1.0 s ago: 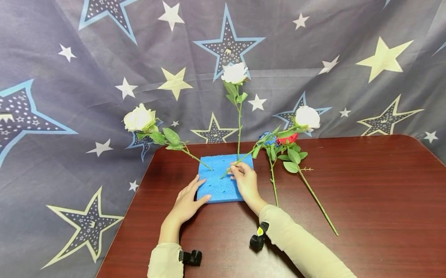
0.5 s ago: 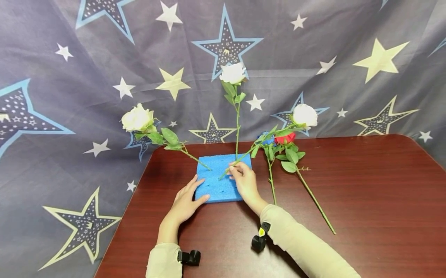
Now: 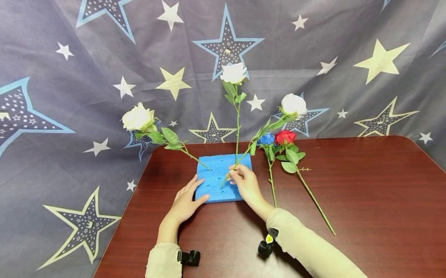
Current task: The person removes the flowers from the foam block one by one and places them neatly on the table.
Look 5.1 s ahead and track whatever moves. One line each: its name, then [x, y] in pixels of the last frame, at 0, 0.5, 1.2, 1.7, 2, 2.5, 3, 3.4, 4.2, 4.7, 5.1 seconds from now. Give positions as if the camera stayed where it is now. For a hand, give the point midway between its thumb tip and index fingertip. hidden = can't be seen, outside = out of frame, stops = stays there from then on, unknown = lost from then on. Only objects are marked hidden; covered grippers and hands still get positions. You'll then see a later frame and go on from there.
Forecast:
white artificial rose: [261, 134] [264, 138] [261, 148] [266, 155] [275, 156] [287, 154] [298, 155] [306, 153] [320, 157] [325, 168] [327, 174]
right hand: [225, 170] [231, 180] [242, 195] [254, 200] [266, 199] [282, 200] [295, 198] [308, 194] [328, 195] [338, 200] [342, 202]

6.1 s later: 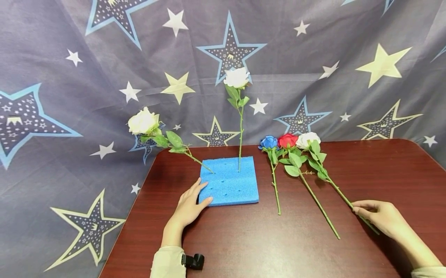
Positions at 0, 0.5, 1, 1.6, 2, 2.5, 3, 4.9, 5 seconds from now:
right hand: [346, 205] [348, 203] [345, 198] [324, 194] [306, 191] [290, 186] [275, 181] [240, 161] [239, 160]

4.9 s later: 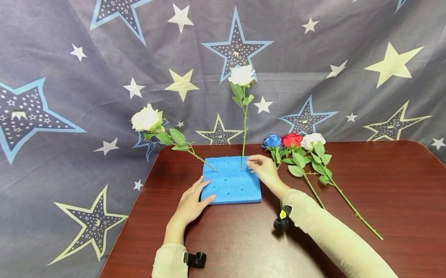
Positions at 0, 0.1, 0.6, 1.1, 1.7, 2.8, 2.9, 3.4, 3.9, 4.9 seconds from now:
white artificial rose: [245, 118] [245, 118] [245, 118] [246, 118] [246, 117] [246, 113] [245, 112] [243, 113] [245, 118] [259, 130]
right hand: [243, 160] [242, 159] [239, 158] [238, 160] [238, 159] [238, 156] [239, 155] [244, 158] [250, 165] [275, 178]

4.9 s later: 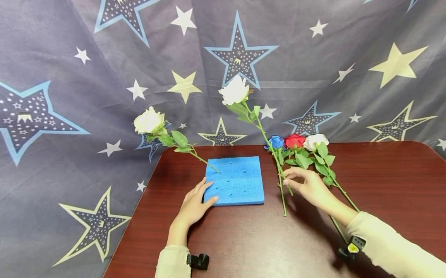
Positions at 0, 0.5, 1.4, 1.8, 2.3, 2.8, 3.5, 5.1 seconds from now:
white artificial rose: [261, 131] [273, 136] [298, 151] [313, 155] [329, 160] [340, 163] [360, 167] [366, 176]
right hand: [278, 179] [295, 182] [325, 192] [340, 196] [353, 201] [363, 203] [381, 207] [391, 218]

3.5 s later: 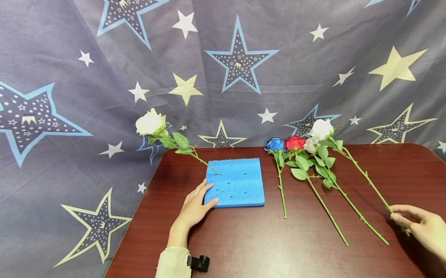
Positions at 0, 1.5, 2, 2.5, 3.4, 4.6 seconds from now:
white artificial rose: [360, 169] [366, 178] stops
right hand: [382, 209] [391, 220] [391, 221] [395, 222] [374, 204] [300, 186]

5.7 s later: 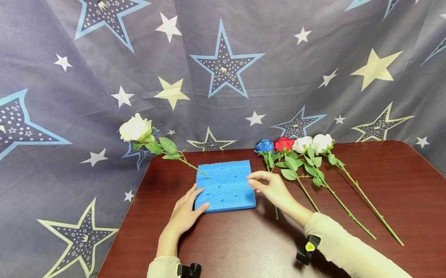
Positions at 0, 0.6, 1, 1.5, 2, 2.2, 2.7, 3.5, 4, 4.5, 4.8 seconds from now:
right hand: [243, 180] [227, 176] [219, 171] [210, 171] [201, 171] [200, 171] [199, 173] [199, 173] [199, 172] [199, 172] [204, 170]

